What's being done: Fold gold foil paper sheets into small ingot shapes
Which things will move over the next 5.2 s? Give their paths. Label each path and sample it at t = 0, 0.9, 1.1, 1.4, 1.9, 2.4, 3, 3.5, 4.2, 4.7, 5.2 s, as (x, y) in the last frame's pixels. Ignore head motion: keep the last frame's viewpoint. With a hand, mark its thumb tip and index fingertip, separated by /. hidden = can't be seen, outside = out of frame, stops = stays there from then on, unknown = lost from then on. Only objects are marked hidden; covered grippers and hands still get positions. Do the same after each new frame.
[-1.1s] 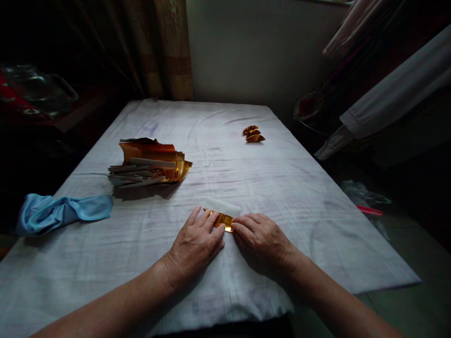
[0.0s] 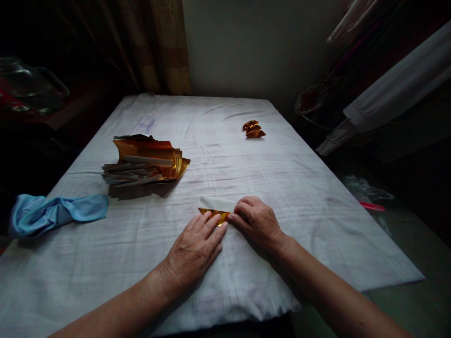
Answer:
gold foil paper sheet: (217, 210) (216, 210) (216, 210) (216, 210) (216, 210) (220, 211) (218, 216) (212, 214) (211, 211) stops
left hand: (219, 242)/(227, 226) (221, 242)/(226, 223) (222, 241)/(226, 223) (222, 242)/(226, 224) (222, 240)/(225, 223) (219, 239)/(223, 227) (205, 236)/(216, 226) (204, 231)/(208, 229) (201, 224)/(205, 218) (201, 226)/(200, 226) (207, 231)/(204, 227)
right hand: (228, 214)/(235, 217) (225, 212)/(234, 215) (226, 214)/(233, 214) (228, 213)/(234, 213) (229, 213)/(234, 211) (245, 208)/(233, 203) (239, 228)/(227, 222) (227, 240)/(215, 220) (214, 236)/(211, 233) (210, 244)/(208, 230) (207, 238)/(208, 228)

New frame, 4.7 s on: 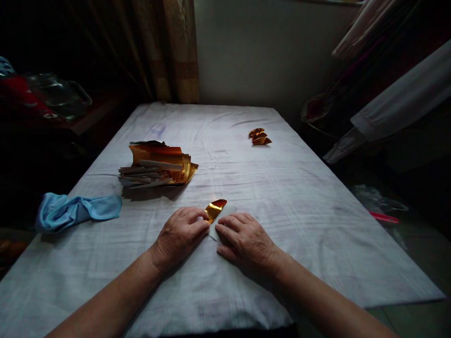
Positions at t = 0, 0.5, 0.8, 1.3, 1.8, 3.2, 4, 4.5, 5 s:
left hand: (208, 228)/(208, 229) (215, 234)/(211, 230) (211, 231)/(210, 230) (208, 230)/(207, 231) (207, 231)/(208, 232) (203, 242)/(212, 232) (204, 242)/(212, 234) (204, 235)/(207, 234) (211, 223)/(211, 218)
right hand: (217, 248)/(215, 233) (214, 242)/(215, 232) (220, 230)/(218, 232) (215, 229)/(215, 230) (216, 224)/(220, 231) (215, 223)/(219, 224) (225, 223)/(227, 223) (247, 221)/(232, 212) (234, 237)/(224, 232)

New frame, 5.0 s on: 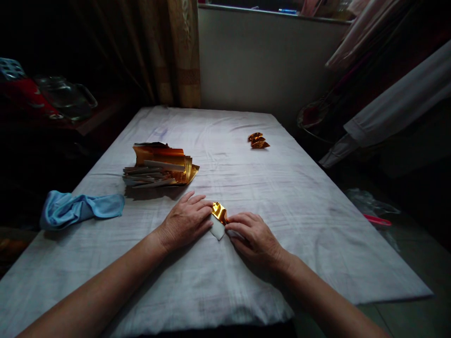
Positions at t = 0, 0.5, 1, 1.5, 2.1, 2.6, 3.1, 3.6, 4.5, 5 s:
left hand: (211, 222)/(211, 217) (209, 234)/(212, 217) (212, 231)/(211, 222) (216, 227)/(214, 221) (217, 227)/(214, 220) (217, 224)/(215, 218) (216, 224)/(213, 218) (213, 224)/(212, 220) (209, 226)/(211, 221) (209, 226)/(211, 221)
right hand: (233, 235)/(224, 230) (222, 235)/(220, 235) (223, 227)/(220, 230) (223, 227)/(220, 225) (224, 225)/(223, 226) (223, 226)/(223, 226) (222, 226)/(223, 225) (223, 226)/(222, 225) (221, 244)/(213, 226) (222, 248)/(214, 231)

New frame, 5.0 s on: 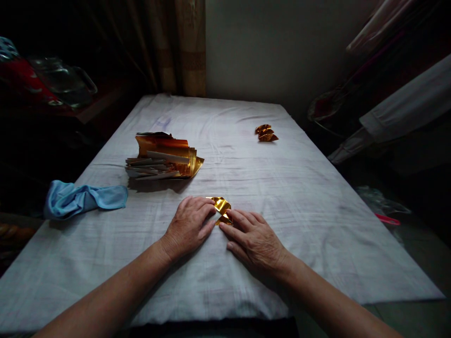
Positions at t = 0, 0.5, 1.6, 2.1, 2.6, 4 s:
gold foil paper sheet: (221, 209) (222, 210) (221, 211) (223, 208) (222, 209) (222, 219)
left hand: (214, 220)/(216, 216) (214, 220)/(217, 215) (204, 212)/(214, 209) (212, 207)/(217, 208) (212, 209)/(214, 210) (212, 221)/(205, 224)
right hand: (227, 242)/(219, 225) (235, 237)/(229, 218) (229, 228)/(227, 222) (232, 219)/(229, 216) (230, 222)/(229, 216) (234, 218)/(235, 224)

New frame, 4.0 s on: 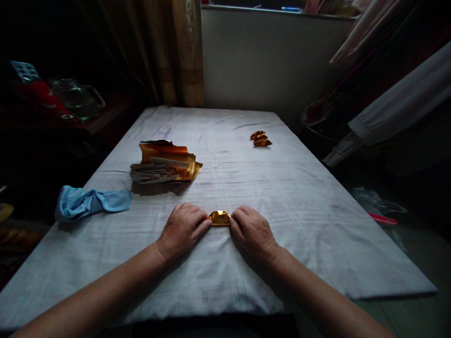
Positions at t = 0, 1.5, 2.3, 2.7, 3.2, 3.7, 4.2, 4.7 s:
gold foil paper sheet: (220, 219) (218, 214) (217, 209) (218, 212) (215, 211) (218, 211) (224, 212) (220, 209)
left hand: (210, 220)/(204, 224) (208, 210)/(201, 215) (210, 223)/(216, 217) (202, 224)/(212, 217) (202, 221)/(203, 219) (199, 217)/(202, 219) (220, 226)/(221, 214) (212, 231)/(213, 209)
right hand: (231, 217)/(233, 223) (229, 212)/(235, 217) (219, 231)/(215, 214) (230, 234)/(225, 216) (224, 230)/(221, 213) (232, 230)/(227, 216) (233, 230)/(230, 214) (227, 226)/(227, 208)

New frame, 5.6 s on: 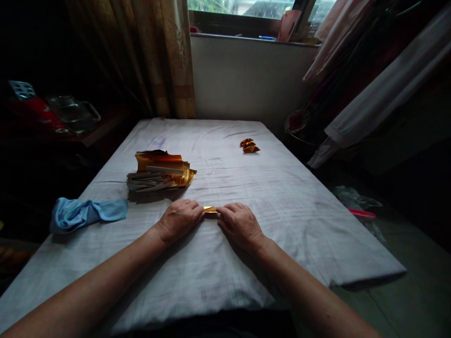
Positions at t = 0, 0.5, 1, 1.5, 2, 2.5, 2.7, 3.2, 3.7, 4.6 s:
left hand: (203, 213)/(198, 216) (202, 219)/(206, 208) (201, 221)/(206, 209) (217, 227)/(217, 210) (201, 210)/(202, 204) (195, 210)/(200, 208) (195, 211)/(202, 207) (203, 211)/(204, 213) (203, 200)/(202, 204) (195, 204)/(199, 202)
right hand: (220, 219)/(216, 212) (221, 205)/(221, 207) (218, 221)/(218, 205) (221, 221)/(220, 205) (221, 212)/(220, 207) (223, 206)/(221, 205) (222, 209)/(221, 206) (221, 207)/(221, 210) (221, 205)/(220, 208) (220, 203)/(214, 206)

